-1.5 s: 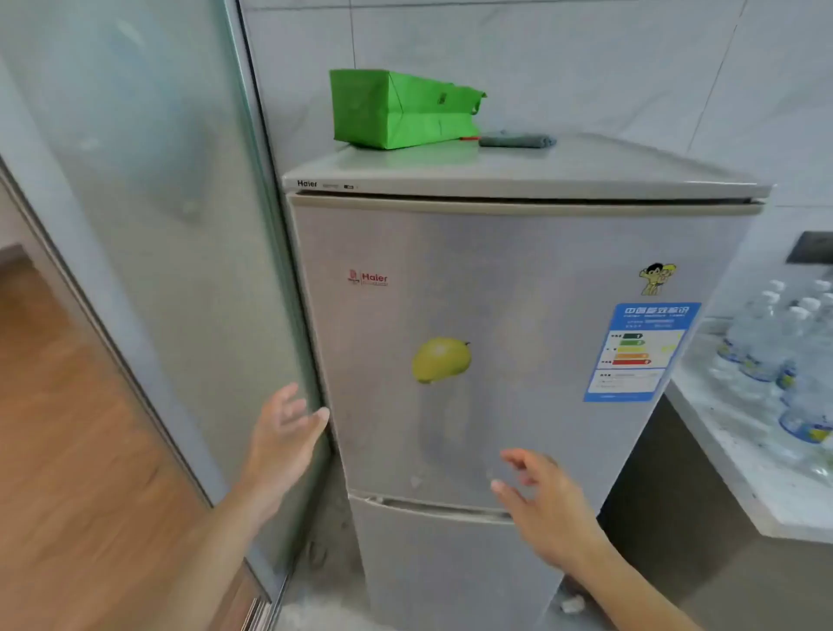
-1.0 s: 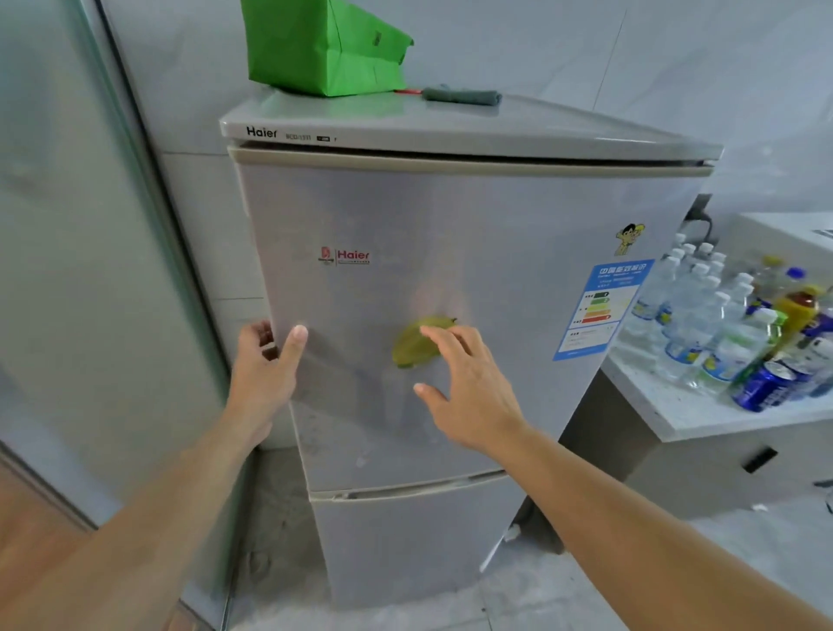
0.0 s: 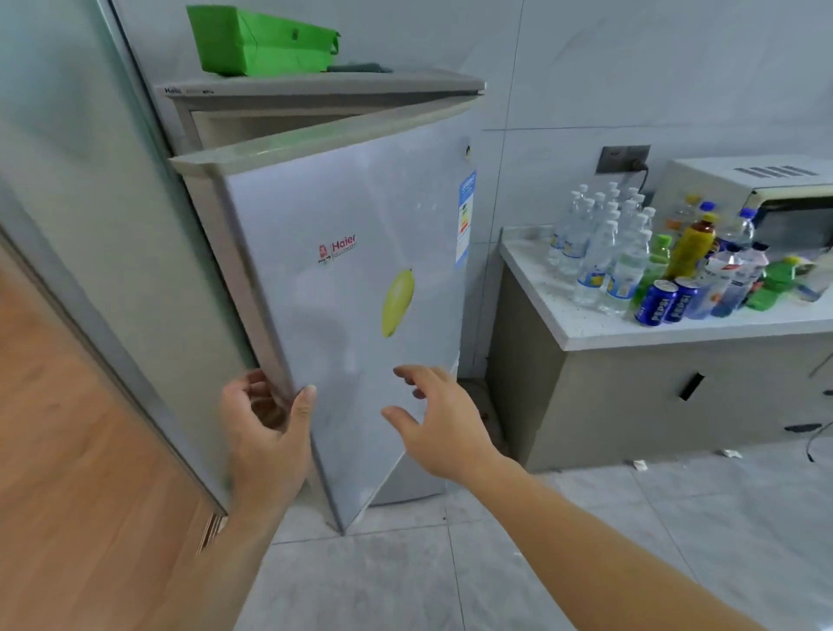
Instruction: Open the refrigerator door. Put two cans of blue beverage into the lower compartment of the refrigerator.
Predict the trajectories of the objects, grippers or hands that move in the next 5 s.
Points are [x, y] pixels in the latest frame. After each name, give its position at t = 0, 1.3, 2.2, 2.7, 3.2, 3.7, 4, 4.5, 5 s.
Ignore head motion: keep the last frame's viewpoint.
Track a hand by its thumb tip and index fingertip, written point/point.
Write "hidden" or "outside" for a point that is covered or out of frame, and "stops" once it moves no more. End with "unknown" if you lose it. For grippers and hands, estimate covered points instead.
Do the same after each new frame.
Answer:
upper refrigerator door: [364, 306] [622, 250] [624, 221] [646, 266] stops
blue Pepsi can: [655, 302] [655, 302] [655, 302] [655, 302] [661, 301] [652, 311] [677, 328] [725, 389] [752, 533]
blue Pepsi can: [681, 299] [681, 299] [681, 299] [681, 299] [687, 293] [675, 303] [678, 301] [739, 352] [766, 467]
left hand: [309, 389]/[265, 379] [662, 368]/[668, 336] [718, 282]/[712, 274] [741, 313]/[735, 290] [693, 304]/[660, 276] [685, 307]/[659, 298] [711, 319]/[684, 310] [767, 377]/[730, 364] [824, 507]/[758, 508]
right hand: [383, 404]/[394, 363] [779, 296]/[755, 311] [717, 254]/[701, 250] [711, 261]/[703, 265] [698, 294]/[686, 270] [688, 308]/[677, 285] [684, 309]/[679, 287] [744, 362]/[730, 333] [773, 493]/[755, 439]

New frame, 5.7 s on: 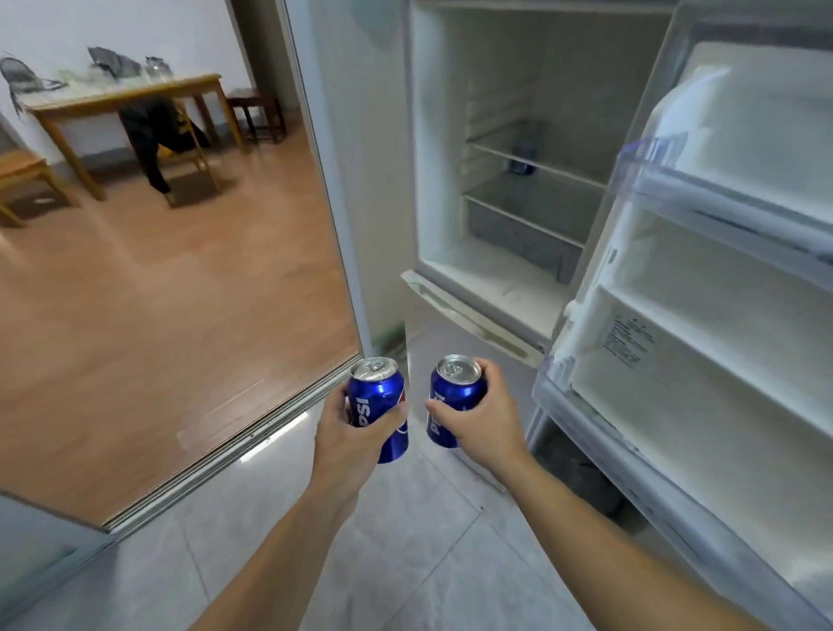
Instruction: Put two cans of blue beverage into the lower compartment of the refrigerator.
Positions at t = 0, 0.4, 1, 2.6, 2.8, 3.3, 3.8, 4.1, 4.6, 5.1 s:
blue Pepsi can: [377, 410] [394, 294] [416, 200] [448, 174] [451, 177] [469, 175] [480, 166] [485, 168] [488, 163] [485, 158]
blue Pepsi can: [456, 401] [463, 295] [489, 199] [508, 161] stops
left hand: [406, 408]/[370, 376] [414, 296]/[393, 278] [430, 208]/[420, 194] [464, 184]/[450, 173] [465, 188]/[452, 176] [471, 194]/[466, 165] [448, 201]/[451, 188] [445, 198]/[449, 186] [433, 204]/[438, 192] [425, 217]/[430, 204]
right hand: [425, 407]/[461, 365] [444, 304]/[469, 278] [473, 199]/[499, 184] [504, 164]/[496, 167] [481, 180]/[480, 175] [462, 183]/[478, 168] [472, 165]/[498, 153] [474, 162]/[502, 155] [484, 170]/[508, 163] [490, 179]/[503, 170]

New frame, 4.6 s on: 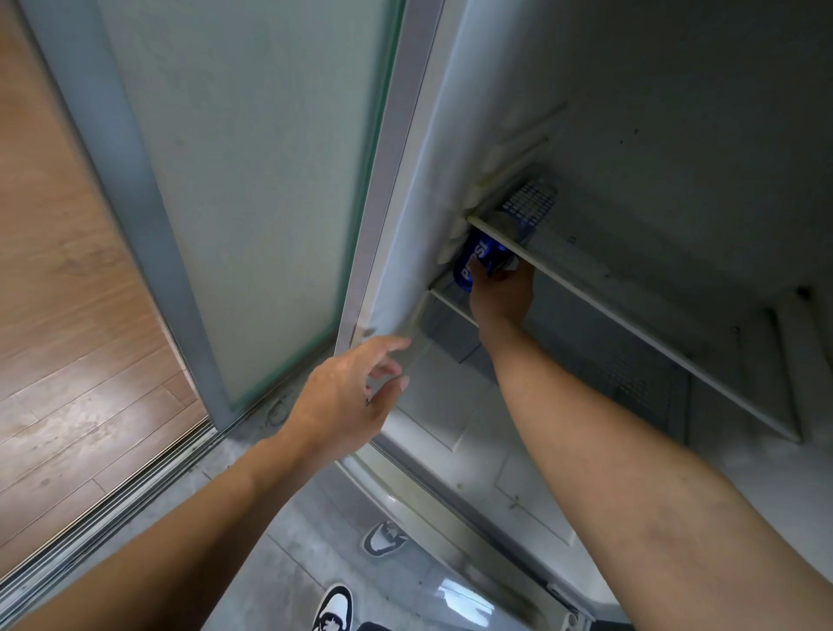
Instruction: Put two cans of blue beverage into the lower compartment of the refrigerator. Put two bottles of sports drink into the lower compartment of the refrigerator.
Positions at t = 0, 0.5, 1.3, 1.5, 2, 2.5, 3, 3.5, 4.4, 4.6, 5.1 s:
left hand: [401, 375]/[410, 341] [386, 416]/[396, 378] [340, 616]/[349, 620] outside outside outside outside outside outside outside outside
right hand: [474, 260]/[511, 251] [488, 286]/[507, 267] outside outside outside unknown

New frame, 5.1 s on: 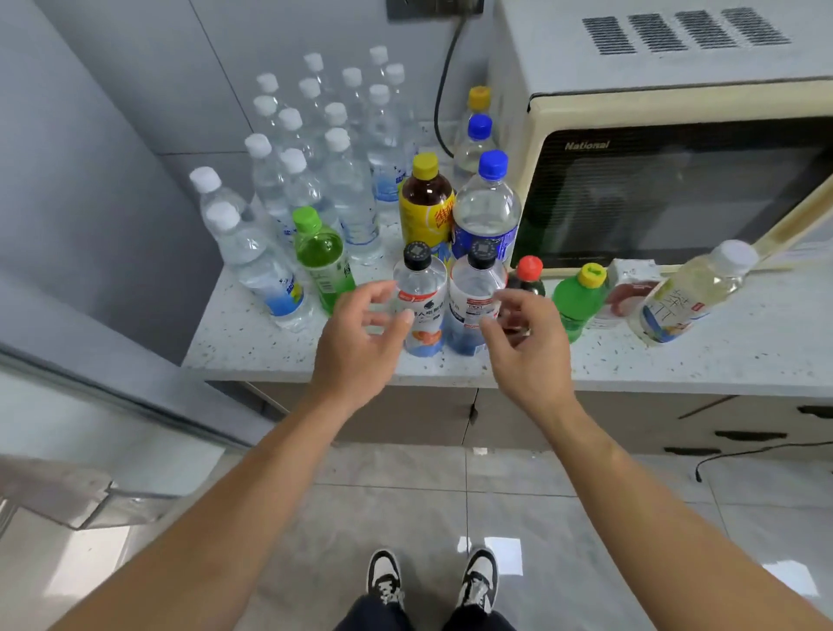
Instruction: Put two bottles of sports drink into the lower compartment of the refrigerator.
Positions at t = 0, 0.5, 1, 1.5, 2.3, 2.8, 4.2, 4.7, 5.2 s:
sports drink bottle with grapefruit label: [420, 302] [423, 309] [386, 338] [393, 361] [408, 304] [409, 293] outside outside outside
sports drink bottle with athlete label: [474, 299] [474, 306] [502, 335] [492, 354] [473, 303] [474, 300] outside outside outside
left hand: [404, 310]/[396, 281] [443, 259]/[436, 259] [368, 322]/[360, 308] [381, 338]/[398, 357] [424, 285]/[396, 279] [436, 307]/[399, 266] outside outside outside
right hand: [484, 318]/[494, 293] [461, 271]/[482, 259] [503, 304]/[512, 290] [497, 344]/[491, 340] [446, 282]/[480, 267] [437, 307]/[478, 267] outside outside outside

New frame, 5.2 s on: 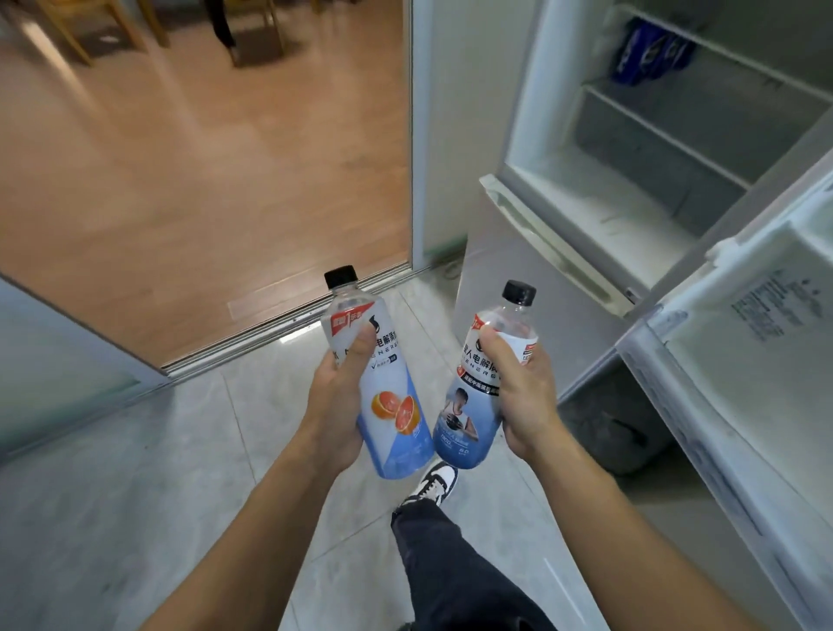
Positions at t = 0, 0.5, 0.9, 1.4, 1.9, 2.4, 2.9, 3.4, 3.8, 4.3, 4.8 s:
sports drink bottle with grapefruit label: [379, 380] [488, 192] [554, 137] [586, 121] [587, 116] [576, 114] [577, 72] [633, 57] [641, 75] [671, 51] [689, 40]
sports drink bottle with athlete label: [484, 380] [576, 192] [611, 151] [628, 126] [623, 122] [614, 132] [654, 98] [665, 77] [669, 80] [697, 67] [712, 70]
left hand: [372, 332]/[387, 341] [509, 162]/[494, 174] [576, 131]/[565, 126] [598, 121]/[597, 112] [633, 82]/[631, 88] [593, 89]/[597, 92] [562, 66]/[572, 51] [619, 75]/[634, 45] [608, 115]/[649, 74] [647, 86]/[669, 67] [626, 106]/[671, 55]
right hand: [479, 333]/[479, 330] [576, 165]/[582, 169] [607, 132]/[631, 145] [620, 112]/[654, 125] [659, 67]/[648, 124] [635, 123]/[625, 154] [673, 113]/[647, 136] [634, 93]/[685, 93] [613, 111]/[672, 101] [656, 104]/[699, 84] [677, 106]/[707, 104]

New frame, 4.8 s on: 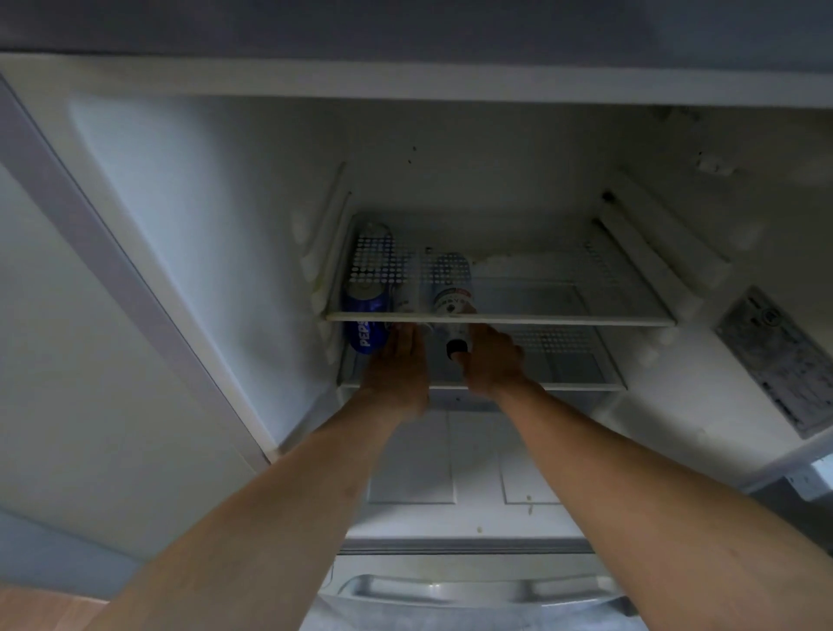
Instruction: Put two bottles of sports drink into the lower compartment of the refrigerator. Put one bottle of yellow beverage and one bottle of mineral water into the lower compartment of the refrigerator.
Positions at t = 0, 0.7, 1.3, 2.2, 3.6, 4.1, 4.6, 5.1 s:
left hand: [416, 387]/[412, 316] [431, 370]/[422, 327] [568, 536]/[534, 553] outside outside outside outside outside
right hand: [454, 347]/[469, 322] [479, 365]/[477, 340] [611, 572]/[626, 618] outside outside outside outside outside

